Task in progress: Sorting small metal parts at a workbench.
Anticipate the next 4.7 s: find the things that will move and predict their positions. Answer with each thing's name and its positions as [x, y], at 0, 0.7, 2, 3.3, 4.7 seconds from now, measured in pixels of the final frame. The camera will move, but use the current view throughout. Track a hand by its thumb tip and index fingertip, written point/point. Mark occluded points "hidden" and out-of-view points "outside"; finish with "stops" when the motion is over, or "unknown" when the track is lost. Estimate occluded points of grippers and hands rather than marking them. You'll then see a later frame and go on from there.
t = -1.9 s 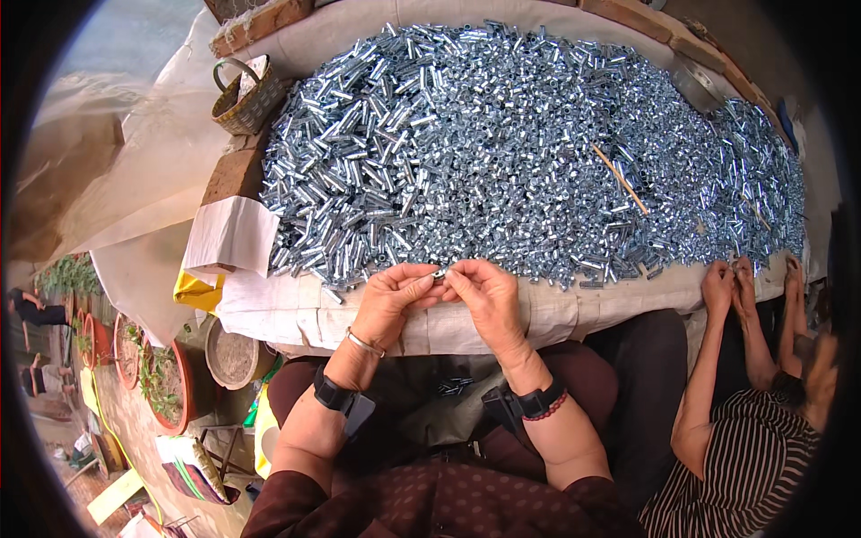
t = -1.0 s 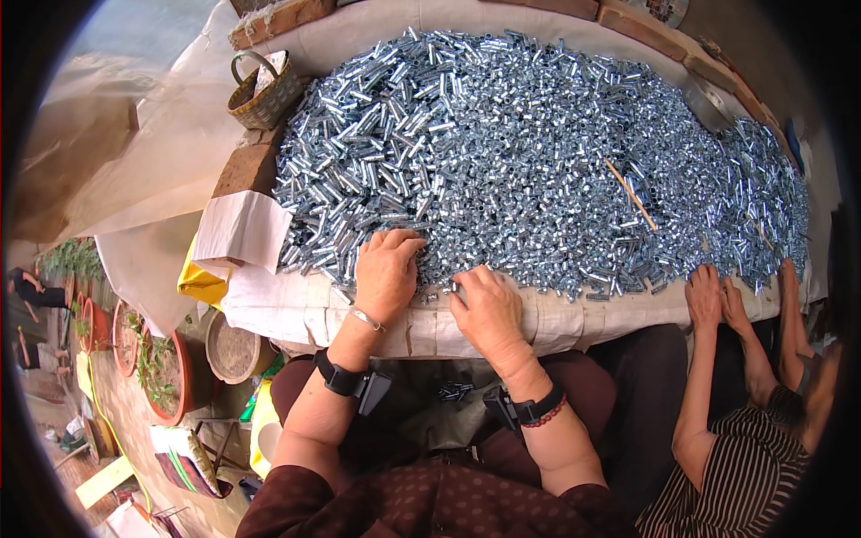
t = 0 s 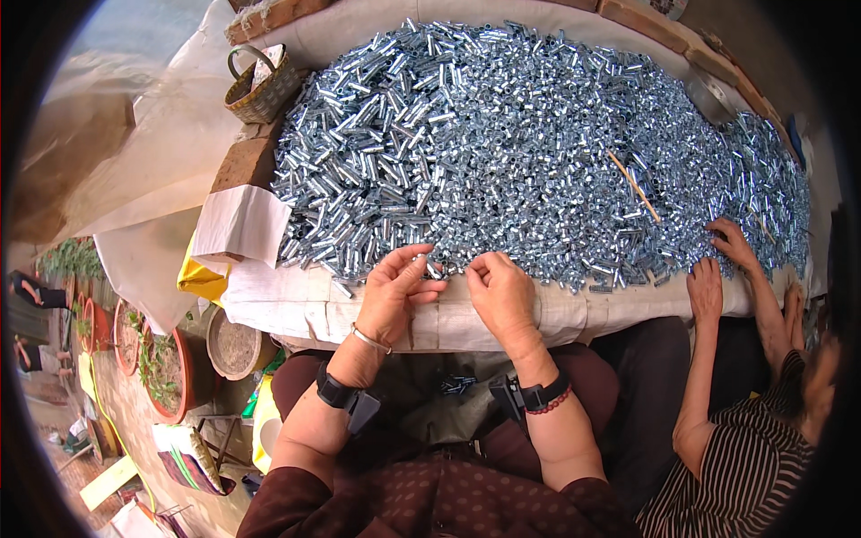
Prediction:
silver metal sleeve: [414, 261] [421, 262] [446, 273] hidden hidden
left hand: [421, 259]/[428, 247] [425, 261]/[428, 250] [435, 276]/[443, 268] [408, 265]/[401, 257] [423, 282]/[431, 270]
right hand: [472, 272]/[478, 272] [474, 288]/[472, 280] [463, 272]/[459, 270] [463, 274]/[467, 272] [451, 271]/[450, 271]

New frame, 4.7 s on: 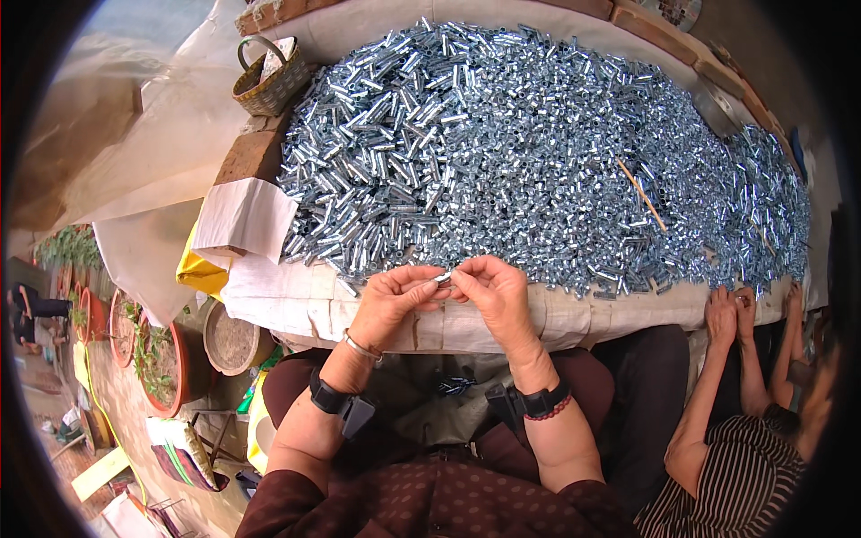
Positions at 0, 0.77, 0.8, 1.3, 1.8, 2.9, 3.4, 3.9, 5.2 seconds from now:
silver metal sleeve: hidden hidden hidden hidden [412, 279] [435, 280] [435, 281] [437, 282] hidden
left hand: [430, 284]/[438, 271] [412, 305]/[417, 299] [407, 299]/[410, 293] [399, 281]/[407, 275] [417, 285]/[414, 276] [432, 287]/[435, 274] [432, 288]/[437, 274] [432, 291]/[435, 276] [348, 288]/[350, 277]
right hand: [459, 273]/[457, 273] [453, 283]/[456, 284] [449, 286]/[454, 286] [436, 296]/[441, 293] [445, 286]/[452, 284] [457, 271]/[455, 273] [456, 273]/[452, 275] [457, 275]/[451, 278] [468, 274]/[476, 270]

